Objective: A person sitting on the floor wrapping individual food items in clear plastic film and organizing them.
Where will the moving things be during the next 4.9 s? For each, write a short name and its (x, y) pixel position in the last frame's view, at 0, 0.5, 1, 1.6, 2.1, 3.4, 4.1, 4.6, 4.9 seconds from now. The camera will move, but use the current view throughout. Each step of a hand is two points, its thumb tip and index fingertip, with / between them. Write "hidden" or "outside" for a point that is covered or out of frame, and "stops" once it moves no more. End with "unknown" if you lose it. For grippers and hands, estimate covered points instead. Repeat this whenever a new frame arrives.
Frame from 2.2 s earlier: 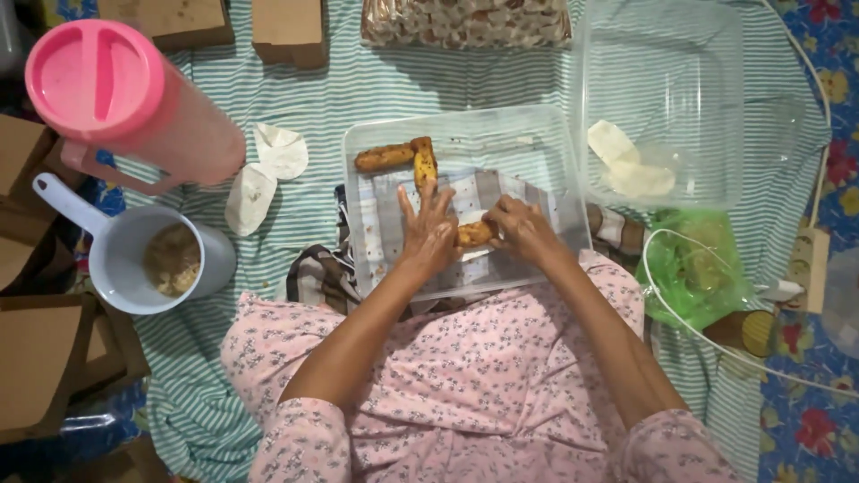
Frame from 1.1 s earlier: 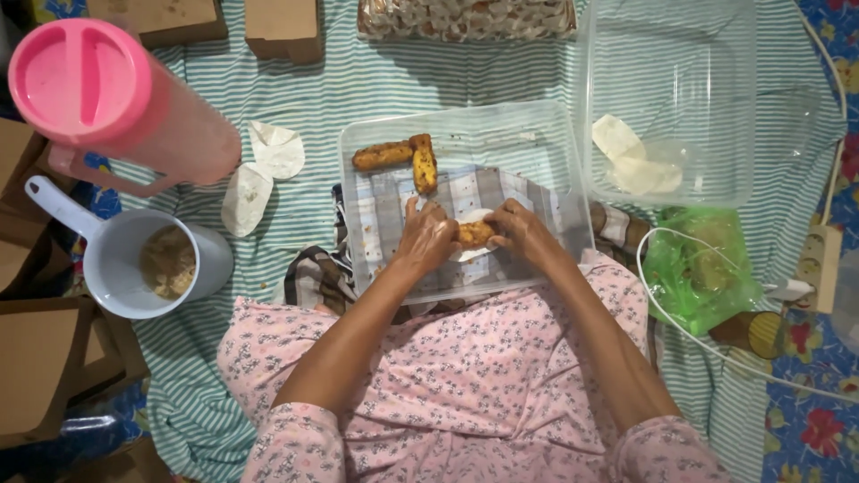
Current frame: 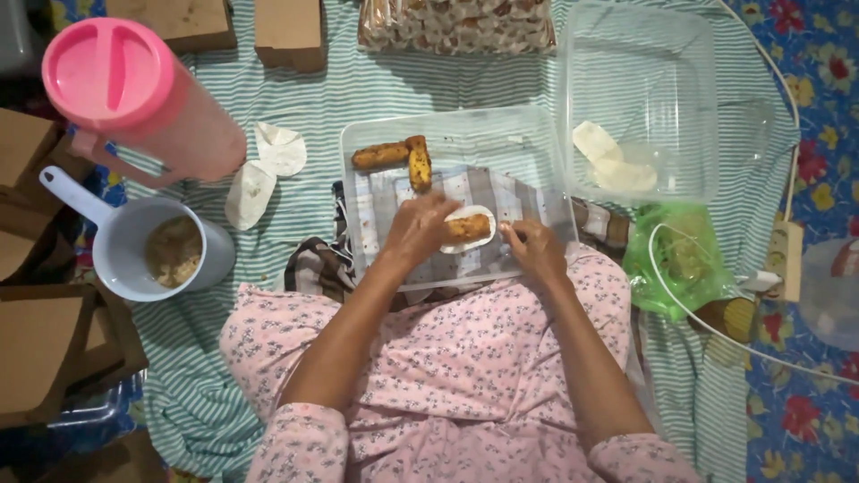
small clear plastic wrapper: hidden hidden hidden hidden hidden (528, 234) (519, 237) (498, 244) (507, 245)
left hand: (459, 231)/(460, 211) (437, 234)/(427, 212) (463, 255)/(450, 216) (464, 257)/(458, 219) (465, 241)/(457, 222) (465, 224)/(473, 194) (480, 244)/(464, 215) (484, 244)/(479, 228) (488, 252)/(485, 245)
right hand: (502, 232)/(509, 236) (494, 236)/(497, 232) (497, 239)/(498, 233) (496, 224)/(497, 216) (503, 230)/(501, 224) (581, 212)/(583, 214) (562, 225)/(561, 224) (516, 240)/(520, 238) (517, 244)/(525, 222)

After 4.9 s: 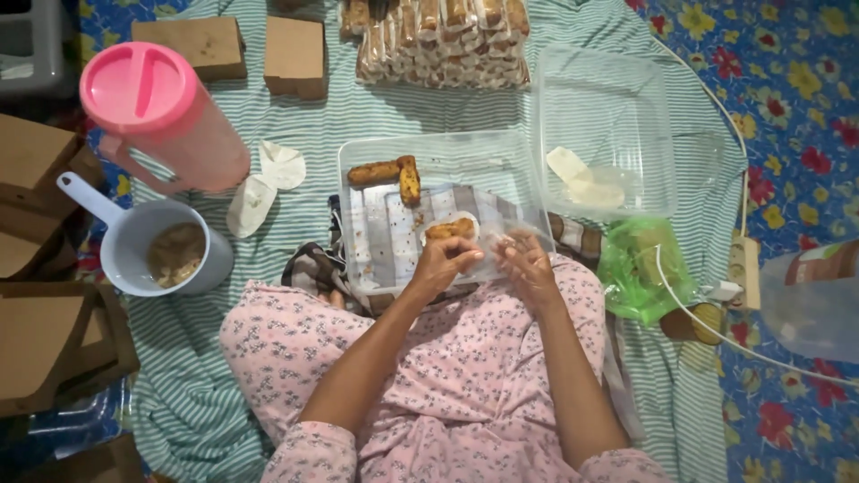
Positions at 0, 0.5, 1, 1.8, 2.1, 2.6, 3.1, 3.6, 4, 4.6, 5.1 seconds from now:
small clear plastic wrapper: (499, 251) (502, 246) (506, 243) (509, 240) (493, 246) (478, 247) (483, 245) (491, 236) (493, 239) (492, 231) (483, 243)
left hand: (482, 257)/(479, 250) (481, 253)/(471, 251) (477, 245)/(468, 266) (478, 241)/(459, 256) (481, 252)/(457, 261) (481, 257)/(460, 270) (482, 258)/(463, 269) (479, 244)/(469, 246) (481, 254)/(480, 255) (473, 246)/(476, 243) (468, 247)/(469, 240)
right hand: (509, 250)/(515, 231) (528, 239)/(525, 214) (537, 234)/(533, 208) (532, 246)/(563, 216) (483, 261)/(492, 238) (458, 275)/(467, 261) (466, 273)/(473, 265) (492, 258)/(492, 257) (491, 257)/(491, 258) (483, 261)/(484, 257) (479, 267)/(493, 234)

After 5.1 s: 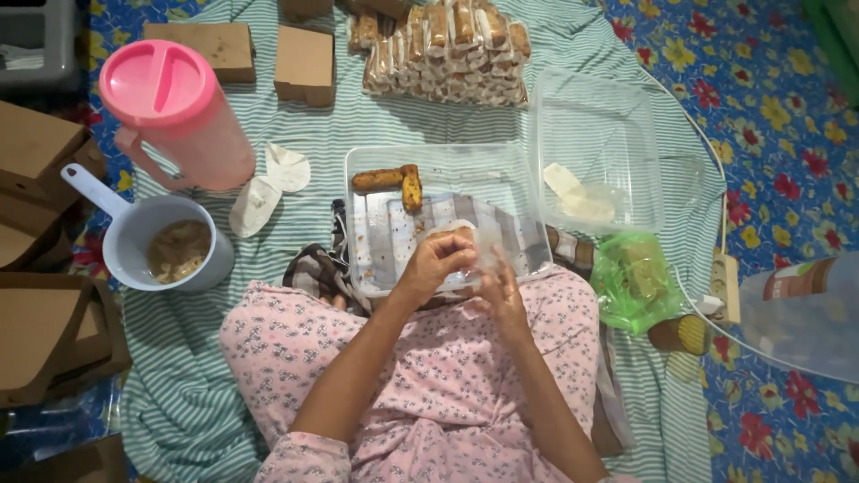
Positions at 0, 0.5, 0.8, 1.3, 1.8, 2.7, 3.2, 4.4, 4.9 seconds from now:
small clear plastic wrapper: (489, 252) (504, 248) (507, 251) (496, 263) (492, 252) (495, 245) (496, 255) (525, 269) (531, 273)
left hand: (475, 255)/(476, 249) (476, 245)/(473, 269) (484, 259)/(482, 261) (482, 249)/(468, 271) (487, 261)/(469, 279) (483, 259)/(470, 254) (475, 287)/(480, 265) (486, 274)/(508, 266) (490, 278)/(509, 268)
right hand: (485, 274)/(497, 244) (549, 253)/(557, 229) (546, 256)/(555, 234) (499, 277)/(481, 308) (471, 280)/(484, 262) (496, 266)/(499, 263) (504, 262)/(505, 259) (580, 244)/(594, 227) (558, 248)/(543, 231)

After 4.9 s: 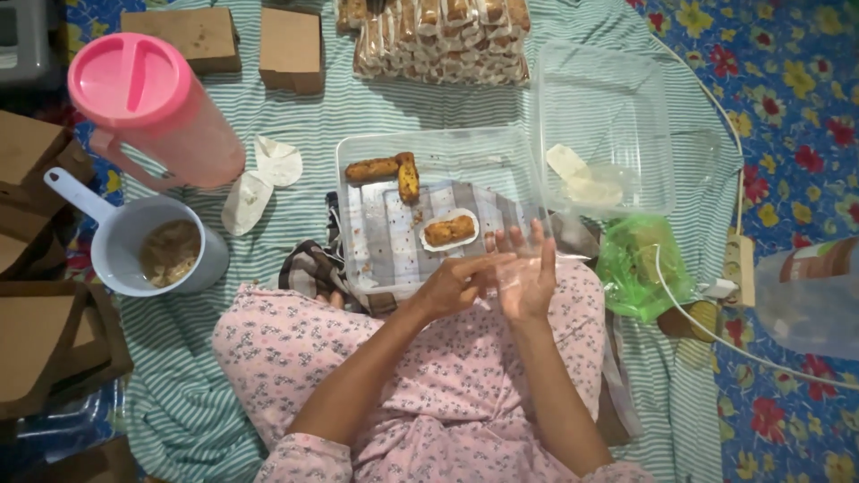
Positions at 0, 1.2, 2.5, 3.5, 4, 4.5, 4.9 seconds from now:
fried snack roll in white paper liner: (448, 231) (461, 235) (465, 227) (462, 235) (460, 234) (465, 230) (502, 238)
small clear plastic wrapper: (529, 268) (556, 255) (555, 253) (554, 258) (556, 262) (561, 259) (568, 256)
left hand: (486, 275)/(505, 265) (458, 259)/(447, 217) (455, 245)/(463, 235) (461, 258)/(462, 224) (460, 253)/(449, 233) (464, 243)/(453, 229) (495, 261)/(489, 236)
right hand: (557, 241)/(542, 222) (584, 228)/(566, 216) (580, 227)/(561, 214) (586, 231)/(555, 211) (586, 236)/(558, 216) (594, 233)/(565, 212) (605, 231)/(575, 206)

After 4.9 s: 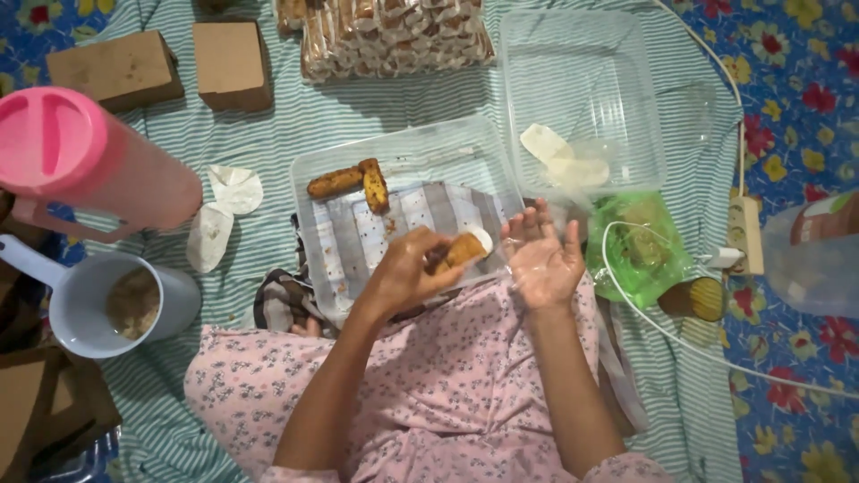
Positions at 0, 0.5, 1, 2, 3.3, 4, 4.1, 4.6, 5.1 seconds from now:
fried snack roll in white paper liner: (459, 252) (477, 294) (470, 281) (476, 272) (480, 247) (465, 245) (465, 246) (460, 231) (461, 230)
small clear plastic wrapper: (541, 255) (531, 266) (517, 258) (499, 258) (499, 237) (473, 238) (473, 239) (465, 229) (463, 230)
left hand: (458, 274)/(451, 247) (479, 323)/(472, 289) (473, 304)/(461, 274) (477, 300)/(465, 267) (462, 286)/(451, 260) (453, 277)/(440, 261) (453, 276)/(440, 260) (453, 277)/(423, 246) (446, 279)/(430, 245)
right hand: (578, 224)/(544, 200) (567, 230)/(536, 201) (545, 231)/(513, 203) (501, 241)/(483, 242) (568, 215)/(496, 195) (501, 211)/(479, 194) (495, 213)/(477, 195) (463, 226)/(450, 225) (466, 220)/(447, 226)

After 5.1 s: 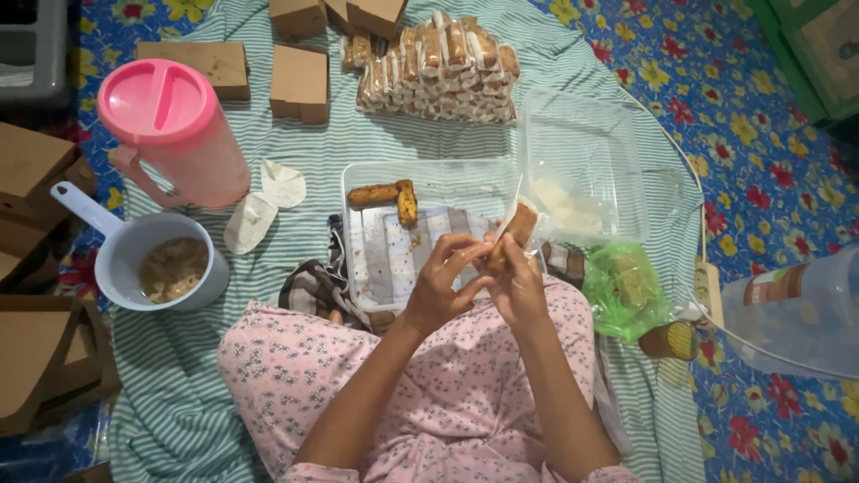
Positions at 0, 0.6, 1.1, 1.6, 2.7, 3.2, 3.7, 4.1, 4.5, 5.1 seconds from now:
fried snack roll in white paper liner: (511, 237) (504, 237) (514, 250) (515, 247) (508, 240) (506, 234) (507, 241) (510, 243) (509, 250) (517, 255)
small clear plastic wrapper: (513, 237) (504, 241) (514, 254) (513, 251) (502, 248) (502, 247) (500, 255) (500, 256) (501, 263) (507, 266)
left hand: (496, 276)/(489, 244) (491, 272)/(484, 252) (493, 279)/(483, 257) (495, 274)/(480, 262) (486, 255)/(472, 243) (490, 265)/(484, 247) (494, 264)/(487, 253) (492, 264)/(484, 257) (495, 268)/(485, 250) (495, 280)/(490, 275)
right hand: (512, 232)/(495, 236) (513, 239)/(496, 220) (538, 218)/(535, 201) (514, 232)/(518, 209) (478, 260)/(487, 239) (539, 232)/(499, 211) (529, 222)/(516, 211) (508, 231)/(507, 217) (514, 234)/(509, 225) (520, 242)/(514, 237)

